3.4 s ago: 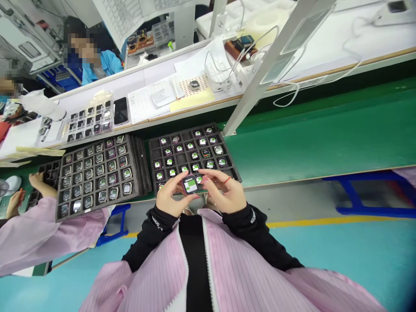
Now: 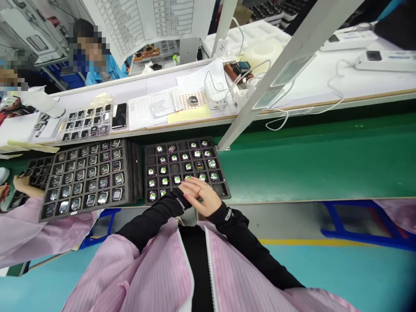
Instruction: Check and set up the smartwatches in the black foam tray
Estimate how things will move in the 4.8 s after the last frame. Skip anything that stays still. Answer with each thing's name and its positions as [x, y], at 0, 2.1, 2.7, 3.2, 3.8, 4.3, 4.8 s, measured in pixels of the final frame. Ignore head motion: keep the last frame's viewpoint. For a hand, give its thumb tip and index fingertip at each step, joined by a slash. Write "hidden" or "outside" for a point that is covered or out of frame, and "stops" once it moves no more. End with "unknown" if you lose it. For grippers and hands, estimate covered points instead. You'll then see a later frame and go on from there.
right hand: [185, 195]/[180, 185] [200, 163]/[199, 156] [198, 158]/[195, 151] [205, 176]/[200, 161] [212, 176]/[209, 163] [191, 162]/[187, 153] [170, 154]/[170, 144]

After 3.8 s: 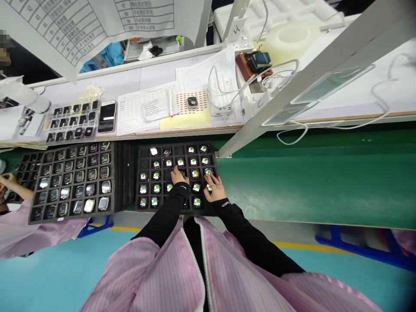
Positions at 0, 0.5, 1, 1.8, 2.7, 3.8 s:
left hand: [185, 178]/[176, 167] [186, 178]/[175, 170] [158, 186]/[152, 178] [156, 157]/[156, 149] [157, 169]/[158, 158] unknown
right hand: [207, 187]/[205, 173] [186, 170]/[182, 159] [165, 158]/[166, 146] [169, 156]/[169, 153] unknown

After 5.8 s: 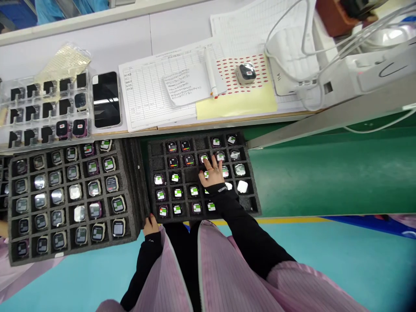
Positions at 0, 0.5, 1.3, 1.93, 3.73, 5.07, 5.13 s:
right hand: [201, 172]/[203, 159] [219, 172]/[218, 160] [206, 173]/[202, 161] [208, 172]/[205, 159] [218, 173]/[216, 159] [230, 167]/[231, 152] [231, 165]/[233, 151]

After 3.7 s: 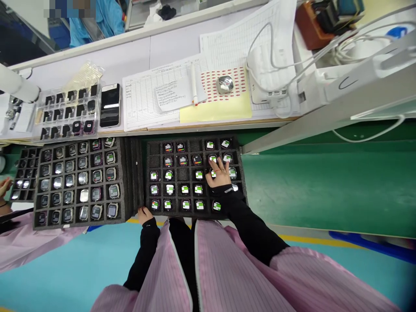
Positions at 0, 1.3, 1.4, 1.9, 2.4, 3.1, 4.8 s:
right hand: [208, 174]/[208, 161] [222, 169]/[225, 155] [224, 167]/[226, 154] [222, 153]/[222, 141] [224, 147]/[226, 135] [209, 155]/[207, 143] [217, 182]/[212, 173]

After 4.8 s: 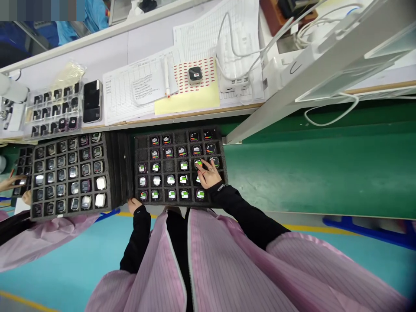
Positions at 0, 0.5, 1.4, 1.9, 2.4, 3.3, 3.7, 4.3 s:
right hand: [199, 172]/[195, 164] [193, 174]/[188, 167] [172, 176]/[169, 169] [156, 176]/[154, 170] [153, 177]/[150, 171] [146, 189]/[144, 182] [143, 193]/[142, 185] [158, 194]/[156, 186]

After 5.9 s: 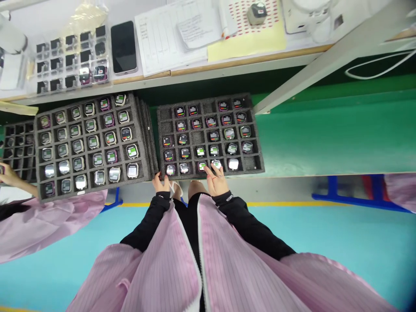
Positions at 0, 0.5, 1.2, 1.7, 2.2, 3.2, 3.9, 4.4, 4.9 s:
right hand: [208, 176]/[202, 166] [205, 171]/[201, 161] [213, 159]/[210, 150] [215, 157]/[213, 148] [220, 173]/[215, 163] [233, 169]/[231, 161] [230, 152]/[229, 144] [251, 151]/[247, 143] [252, 148]/[247, 142]

